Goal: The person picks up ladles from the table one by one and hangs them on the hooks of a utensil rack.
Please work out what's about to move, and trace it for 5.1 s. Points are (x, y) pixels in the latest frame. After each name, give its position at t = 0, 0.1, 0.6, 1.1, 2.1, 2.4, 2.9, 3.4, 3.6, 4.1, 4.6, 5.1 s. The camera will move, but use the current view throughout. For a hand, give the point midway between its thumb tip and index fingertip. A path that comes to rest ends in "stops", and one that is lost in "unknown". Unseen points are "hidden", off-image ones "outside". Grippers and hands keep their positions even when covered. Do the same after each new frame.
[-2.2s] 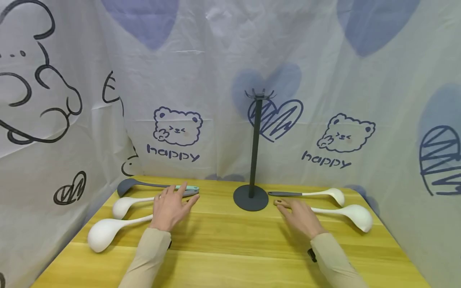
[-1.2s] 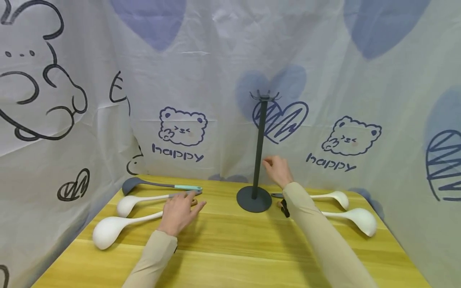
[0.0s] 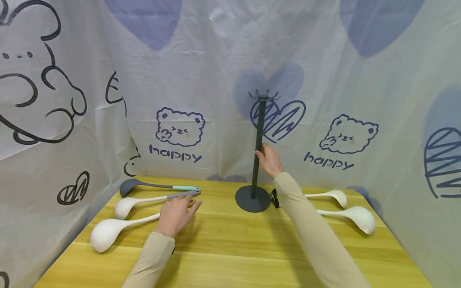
dark grey utensil rack: (256, 162) (256, 162) (258, 164) (258, 168) (256, 179) (255, 182) (255, 187) stops
left hand: (199, 196) (200, 195) (198, 194) (200, 204) (199, 204) (199, 203) (202, 204) (210, 208) (208, 209) (200, 201) (194, 200) (191, 199)
right hand: (253, 149) (253, 150) (254, 153) (255, 156) (252, 168) (250, 172) (251, 176) (250, 178) (251, 176) (266, 186) (285, 193) (294, 198)

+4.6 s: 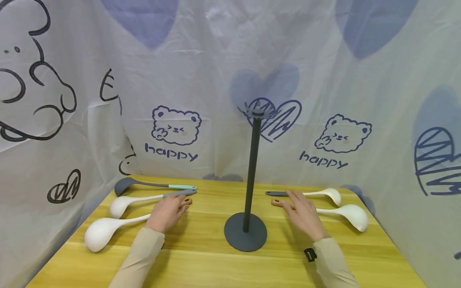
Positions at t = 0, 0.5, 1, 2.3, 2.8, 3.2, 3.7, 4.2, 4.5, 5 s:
white ladle with wooden handle: (135, 220) (135, 220) (135, 220) (132, 221) (132, 223) (135, 216) (148, 203) (157, 196) (179, 184) (197, 159)
left hand: (190, 199) (187, 198) (171, 205) (164, 212) (168, 212) (171, 208) (181, 189) (189, 181) (192, 174) (201, 157)
right hand: (280, 192) (289, 196) (290, 200) (289, 207) (288, 204) (287, 203) (282, 200) (276, 196) (269, 183) (266, 150)

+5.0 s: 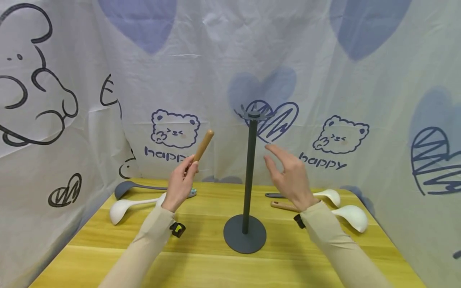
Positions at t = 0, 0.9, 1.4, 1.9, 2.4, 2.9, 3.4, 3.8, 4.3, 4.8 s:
white ladle with wooden handle: (194, 162) (206, 141) (215, 134) (223, 130) (224, 130) (228, 133) (230, 136) (232, 137) (235, 140) (238, 143)
left hand: (199, 159) (210, 142) (218, 135) (224, 132) (226, 132) (228, 135) (231, 137) (233, 139) (237, 141) (240, 144)
right hand: (263, 152) (259, 116) stops

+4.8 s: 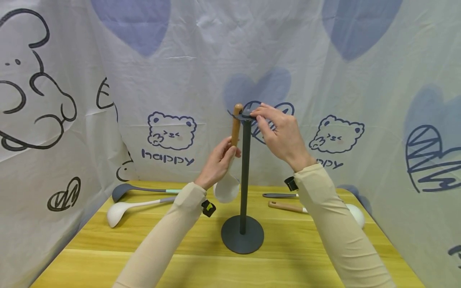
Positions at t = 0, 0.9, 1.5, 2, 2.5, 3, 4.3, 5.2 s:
left hand: (236, 145) (237, 146) (231, 150) (220, 158) (210, 165) (206, 172) (198, 185) (174, 198)
right hand: (252, 117) (252, 117) (252, 116) (261, 111) (274, 119) (270, 144) (279, 182) (280, 192)

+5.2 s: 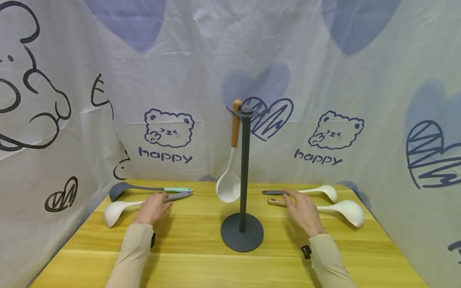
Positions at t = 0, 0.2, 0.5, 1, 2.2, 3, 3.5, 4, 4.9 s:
white ladle with grey handle: (142, 202) (142, 202) (142, 202) (148, 202) (150, 208) (170, 189) (178, 176) (182, 173) (193, 165)
left hand: (172, 197) (168, 197) (165, 196) (157, 199) (159, 204) (173, 186) (180, 177) (186, 173) (197, 168)

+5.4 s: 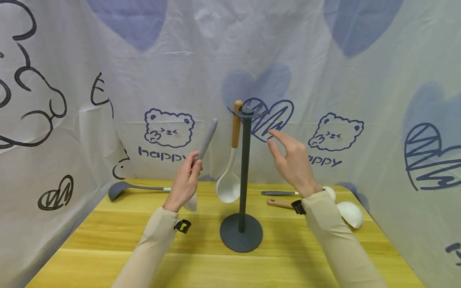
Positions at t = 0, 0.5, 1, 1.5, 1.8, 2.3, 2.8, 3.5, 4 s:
white ladle with grey handle: (199, 159) (203, 151) (207, 144) (210, 144) (211, 147) (213, 149) (215, 149) (218, 150) (219, 151)
left hand: (203, 158) (207, 149) (210, 141) (212, 141) (213, 143) (216, 145) (218, 145) (219, 147) (221, 149)
right hand: (265, 136) (258, 110) (253, 114) stops

